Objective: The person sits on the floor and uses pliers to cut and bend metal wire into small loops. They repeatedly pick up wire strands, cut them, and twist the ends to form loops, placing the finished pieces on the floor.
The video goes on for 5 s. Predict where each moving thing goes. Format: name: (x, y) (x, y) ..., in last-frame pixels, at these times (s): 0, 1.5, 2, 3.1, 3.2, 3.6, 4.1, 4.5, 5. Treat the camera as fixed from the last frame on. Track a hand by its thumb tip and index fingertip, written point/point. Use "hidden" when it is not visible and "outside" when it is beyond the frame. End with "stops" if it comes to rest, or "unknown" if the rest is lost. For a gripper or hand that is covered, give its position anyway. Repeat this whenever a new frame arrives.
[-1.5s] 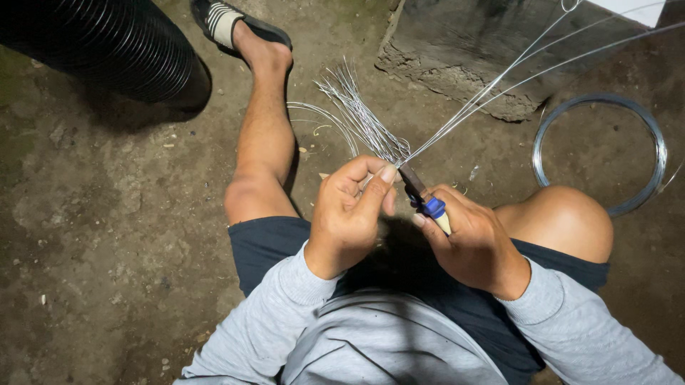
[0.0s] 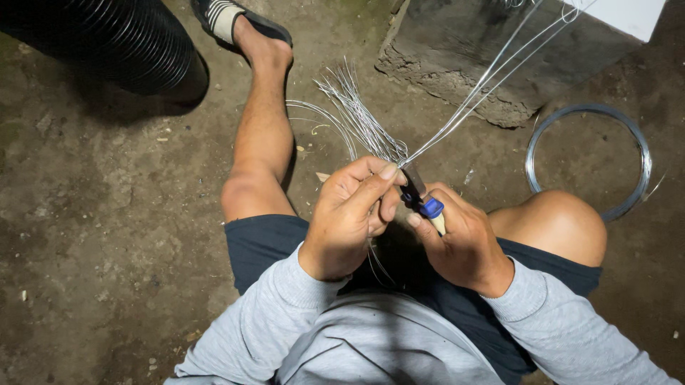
blue and cream handled pliers: (424, 199) (428, 203) (424, 194) (416, 199) (415, 200) (416, 197) (405, 197) (416, 198) (415, 200)
twisted bunch of long wire strands: (462, 110) (460, 108) (447, 98) (441, 102) (439, 100) (437, 104) (430, 102) (436, 103) (429, 99)
left hand: (385, 172)/(400, 183) (382, 177)/(395, 190) (384, 178)/(384, 165) (382, 180)/(380, 165) (382, 180)/(380, 165) (383, 177)/(379, 165) (372, 172)/(382, 178) (377, 180)/(386, 181) (368, 181)/(383, 186)

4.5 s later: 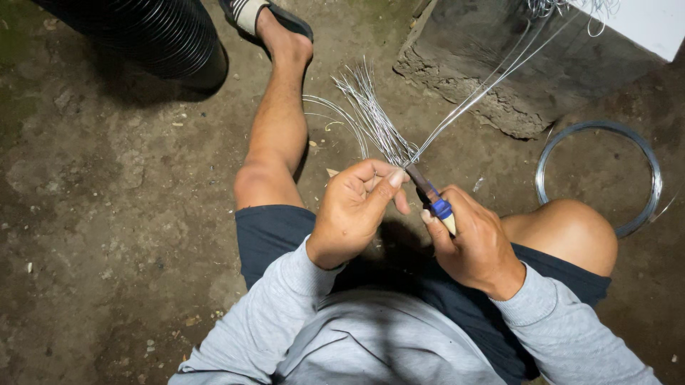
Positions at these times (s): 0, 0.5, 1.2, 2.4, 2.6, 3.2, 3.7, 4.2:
blue and cream handled pliers: (433, 200) (433, 202) (438, 208) (464, 179) (460, 177) (461, 176) (443, 182) (434, 191)
twisted bunch of long wire strands: (462, 107) (457, 103) (465, 107) (455, 96) (466, 105) (426, 104) (392, 91) (367, 96)
left hand: (397, 179)/(405, 181) (389, 179)/(402, 186) (392, 190)/(406, 197) (396, 186)/(404, 179) (405, 188)/(411, 179) (410, 194)/(413, 189) (407, 187)/(410, 189) (384, 151)/(389, 149)
right hand: (424, 217)/(437, 210) (423, 218)/(429, 200) (427, 219)/(435, 210) (436, 203)/(449, 208) (423, 207)/(438, 204) (426, 208)/(429, 201) (425, 206)/(426, 195) (423, 216)/(425, 210)

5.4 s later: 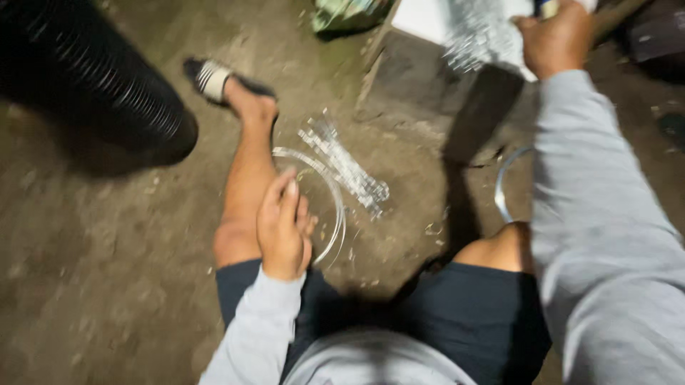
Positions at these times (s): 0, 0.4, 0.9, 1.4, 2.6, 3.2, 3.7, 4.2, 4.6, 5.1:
blue and cream handled pliers: (547, 9) (396, 181) (403, 162) (427, 142) (359, 248) (360, 250) (357, 249) (364, 251) stops
twisted bunch of long wire strands: hidden hidden (373, 212) (392, 172) (364, 169) (362, 165) (350, 165) (354, 167) (360, 170) (363, 168)
left hand: (291, 186)/(296, 168) (270, 128)/(279, 105) (281, 158)/(277, 133) (367, 254)/(369, 240) (314, 247)/(309, 236) (311, 245)/(310, 237) (316, 238)/(316, 235) (320, 238)/(328, 237) (316, 243)/(330, 244) (315, 240)/(326, 249)
right hand: (512, 19)/(539, 10) (382, 214)/(384, 188) (377, 186)/(381, 168) (395, 159)/(404, 141) (359, 269)/(356, 248) (359, 271)/(372, 263) (359, 272)/(360, 256) (360, 270)/(365, 256) stops

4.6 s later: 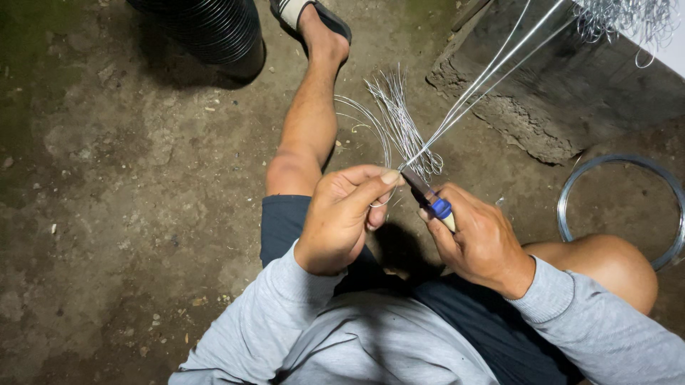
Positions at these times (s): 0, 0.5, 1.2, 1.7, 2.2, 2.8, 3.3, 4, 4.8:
blue and cream handled pliers: (433, 202) (435, 201) (434, 195) (434, 195) (430, 192) (427, 191) (424, 187) (427, 187) (449, 162)
twisted bunch of long wire strands: (455, 109) (460, 107) (462, 104) (458, 99) (447, 101) (437, 104) (429, 105) (406, 122) (377, 103)
left hand: (388, 177)/(400, 183) (388, 174)/(396, 185) (394, 175)/(394, 159) (397, 169)/(398, 167) (391, 165)/(399, 167) (386, 163)/(396, 170) (384, 161)/(396, 168) (382, 169)/(395, 170) (406, 184)/(416, 170)
right hand: (424, 218)/(432, 208) (424, 215)/(434, 206) (427, 212)/(437, 205) (427, 213)/(439, 206) (421, 210)/(436, 204) (419, 208)/(432, 202) (416, 204)/(416, 188) (423, 202)/(426, 193) (420, 190)/(426, 184)

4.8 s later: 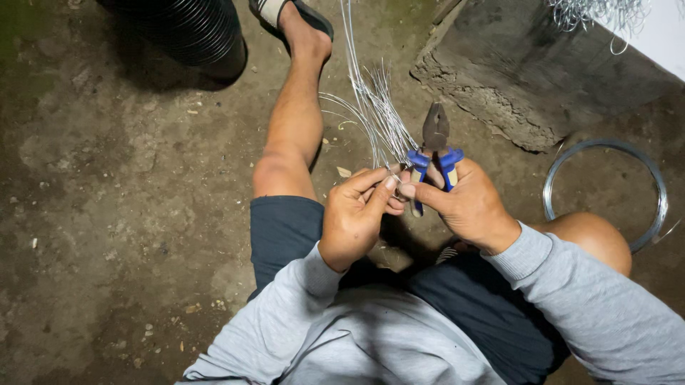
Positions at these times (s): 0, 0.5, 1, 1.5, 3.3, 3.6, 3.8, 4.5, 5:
blue and cream handled pliers: (435, 158) (424, 183) (410, 247) (458, 192) hidden hidden hidden hidden hidden
twisted bunch of long wire strands: (361, 102) (338, 123) (322, 167) (309, 148) hidden hidden hidden hidden hidden
single curved wire strand: hidden hidden hidden hidden hidden hidden hidden (383, 181) (457, 213)
left hand: (393, 182)/(402, 167) (351, 143)/(367, 137) (252, 104)/(264, 98) (231, 93)/(256, 87) (318, 162)/(305, 153) (342, 184)/(334, 181) (371, 218)/(361, 214) (378, 206)/(374, 209) (453, 210)/(455, 215)
right hand: (406, 188)/(413, 181) (407, 215)/(413, 209) (419, 253)/(425, 241) (445, 206)/(452, 193) unknown

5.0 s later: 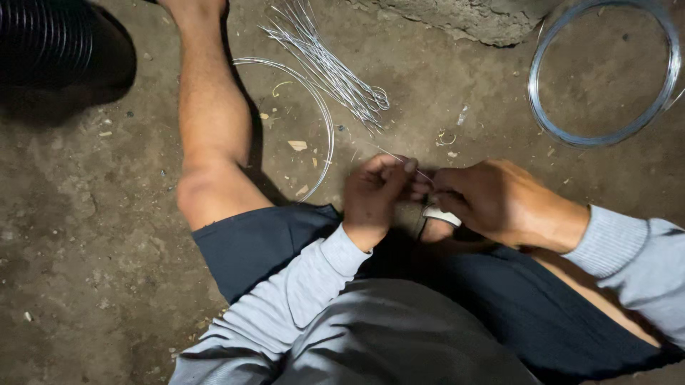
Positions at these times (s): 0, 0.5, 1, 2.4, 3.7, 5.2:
single curved wire strand: (412, 169) (602, 123) (617, 171) (376, 145) (357, 139) (359, 129)
short wire piece: hidden hidden hidden (317, 99) (341, 103) (323, 115)
left hand: (408, 167)/(413, 170) (382, 136)/(386, 126) (384, 124)/(385, 112) (314, 107)/(315, 92) (340, 113)/(346, 101) (312, 117)/(317, 108)
right hand: (438, 203)/(437, 192) (588, 135)/(589, 101) (635, 129)/(602, 131) (385, 168)/(386, 165) (360, 163)/(373, 170) (381, 131)/(375, 125)

